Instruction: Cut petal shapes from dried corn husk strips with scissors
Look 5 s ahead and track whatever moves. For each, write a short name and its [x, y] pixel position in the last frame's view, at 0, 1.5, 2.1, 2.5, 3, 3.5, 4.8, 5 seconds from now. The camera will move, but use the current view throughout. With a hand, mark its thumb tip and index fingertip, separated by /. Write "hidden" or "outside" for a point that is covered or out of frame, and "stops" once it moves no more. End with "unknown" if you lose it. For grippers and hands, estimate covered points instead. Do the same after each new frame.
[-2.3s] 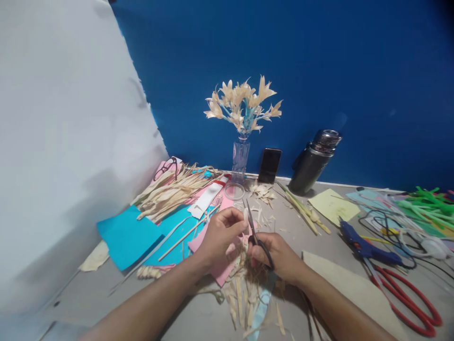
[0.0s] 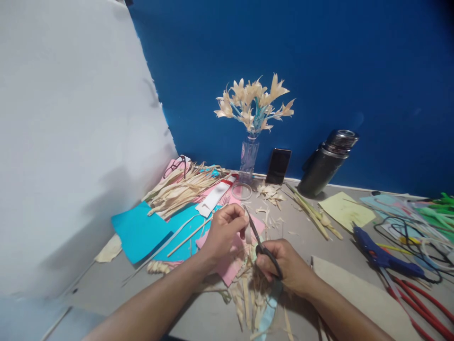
black-handled scissors: [259, 242] [285, 226] [288, 228] [294, 226] [289, 216] [263, 239] [274, 230] [288, 223]
small pale corn husk piece: [247, 220] [260, 229] [262, 235] [264, 239] [247, 211] [247, 211] [252, 218] [263, 235]
left hand: [249, 221]/[244, 224] [261, 226]/[252, 226] [268, 236]/[261, 240] [259, 226]/[259, 232] [248, 212]/[244, 216] [245, 212]/[242, 214] [252, 218]/[249, 222] [262, 232]/[256, 235]
right hand: [253, 261]/[268, 275] [263, 239]/[267, 230] [267, 240]/[272, 235] [271, 243]/[277, 236] [275, 226]/[275, 231] [257, 255]/[268, 272] [262, 242]/[269, 250] [267, 235]/[271, 232]

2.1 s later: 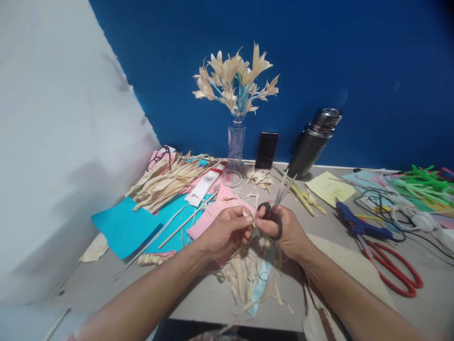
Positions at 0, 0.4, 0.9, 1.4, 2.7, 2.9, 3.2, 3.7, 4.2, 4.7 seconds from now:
black-handled scissors: [275, 208] [280, 207] [276, 197] [252, 222] [262, 212] [274, 205] [278, 206] [250, 223] [249, 225] [254, 217]
small pale corn husk piece: [250, 218] [252, 222] [235, 197] [234, 197] [239, 203] [251, 218] [253, 217] [236, 204] [236, 206] [237, 200]
left hand: [255, 218]/[249, 222] [246, 210]/[247, 216] [236, 198]/[232, 202] [233, 198]/[230, 200] [239, 203]/[237, 207] [250, 215]/[244, 219] [251, 213]/[252, 219] [236, 205]/[231, 207] stops
right hand: [255, 222]/[260, 217] [259, 225]/[265, 218] [262, 208]/[263, 213] [246, 237]/[257, 251] [250, 224]/[257, 231] [255, 218]/[259, 214] [255, 218]/[260, 213] [247, 237]/[251, 250] [244, 240]/[256, 256] [244, 233]/[252, 240]

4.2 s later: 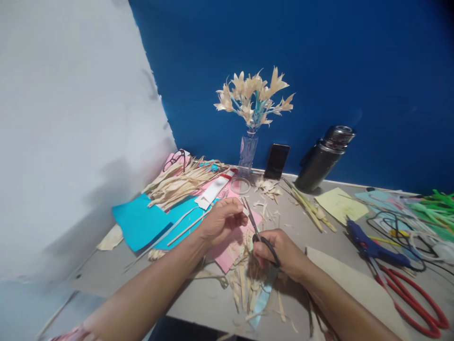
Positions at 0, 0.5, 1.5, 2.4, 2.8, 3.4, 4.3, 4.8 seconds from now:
black-handled scissors: [257, 232] [263, 224] [277, 223] [256, 228] [256, 228] [262, 224] [258, 228] [281, 215]
small pale corn husk piece: [245, 211] [247, 206] [259, 242] [249, 207] [250, 208] [252, 216] [250, 212] [260, 231]
left hand: [244, 210]/[239, 211] [246, 207]/[240, 209] [260, 239]/[258, 241] [251, 210]/[245, 213] [252, 210]/[246, 214] [254, 212]/[247, 215] [253, 212]/[246, 216] [263, 234]/[257, 233]
right hand: [252, 246]/[262, 264] [252, 238]/[259, 248] [264, 246]/[266, 238] [251, 238]/[256, 258] [251, 240]/[256, 257] [258, 234]/[259, 253] [252, 239]/[259, 258] [263, 230]/[267, 225]

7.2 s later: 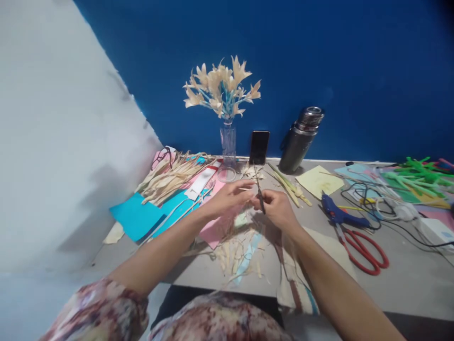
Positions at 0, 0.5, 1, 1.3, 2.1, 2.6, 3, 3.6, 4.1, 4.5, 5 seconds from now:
black-handled scissors: [260, 191] [267, 181] [256, 193] [252, 193] [252, 196] [256, 193] [255, 191] [255, 193] [255, 195] [245, 198] [235, 213]
short pale corn husk strip: hidden hidden hidden [214, 195] [238, 204] [240, 205] [241, 204] [239, 206] [237, 204] [225, 198] [215, 194]
left hand: [245, 193]/[249, 186] [248, 178]/[255, 179] [209, 195]/[215, 192] [211, 194]/[214, 197] [234, 197]/[233, 204] [240, 202]/[238, 208] [237, 199]/[235, 206] [236, 201]/[233, 207] [232, 200]/[230, 206] [223, 195]/[222, 199] [212, 191]/[210, 195]
right hand: [254, 199]/[258, 204] [261, 194]/[259, 190] [259, 200]/[258, 198] [254, 202]/[255, 200] [242, 212]/[246, 205] [242, 208]/[247, 202] [244, 205]/[247, 199] [243, 208]/[246, 201] [242, 208]/[245, 201] [241, 211]/[241, 212] [233, 225]/[234, 231]

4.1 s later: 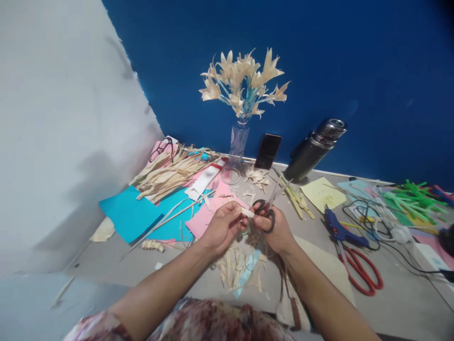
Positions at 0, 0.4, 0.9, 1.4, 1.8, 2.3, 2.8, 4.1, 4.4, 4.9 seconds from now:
black-handled scissors: [267, 206] [256, 207] [243, 222] [243, 222] [243, 223] [247, 214] [267, 206] [270, 201] [271, 203] [264, 209]
short pale corn husk strip: [248, 213] [237, 206] [226, 201] [227, 201] [227, 202] [227, 197] [247, 215] [247, 210] [253, 212] [252, 222]
left hand: [244, 208]/[240, 214] [235, 202]/[232, 206] [224, 197]/[221, 201] [225, 198]/[221, 201] [223, 197]/[221, 200] [225, 197]/[223, 200] [244, 215]/[239, 216] [243, 211]/[238, 213] [249, 215]/[244, 217] [253, 225]/[247, 228]
right hand: [253, 219]/[256, 210] [252, 222]/[249, 220] [243, 237]/[241, 240] [241, 237]/[243, 243] [241, 238]/[250, 246] [242, 226]/[246, 230] [252, 217]/[255, 213] [257, 212]/[257, 210] [255, 213]/[257, 210] [252, 226]/[253, 217]

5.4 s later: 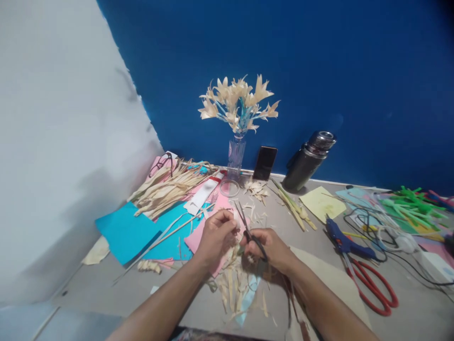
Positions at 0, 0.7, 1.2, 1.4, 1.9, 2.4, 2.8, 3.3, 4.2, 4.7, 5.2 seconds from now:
black-handled scissors: [247, 231] [243, 234] [244, 235] [243, 235] [244, 236] [244, 236] [244, 236] [264, 219] [244, 234] [242, 237] [242, 238]
left hand: [239, 222]/[233, 224] [235, 217]/[230, 222] [234, 219]/[229, 224] [233, 219]/[229, 223] [234, 219]/[230, 223] [234, 217]/[229, 222] [233, 218]/[229, 222] [242, 222]/[237, 226] [230, 213]/[225, 215] stops
right hand: [246, 243]/[244, 246] [240, 249]/[249, 259] [239, 250]/[252, 262] [239, 251]/[253, 263] [240, 252]/[252, 264] [239, 253]/[251, 261] [238, 251]/[251, 261] [248, 235]/[250, 227] [240, 254]/[243, 257] [237, 256]/[246, 262] [238, 256]/[250, 265]

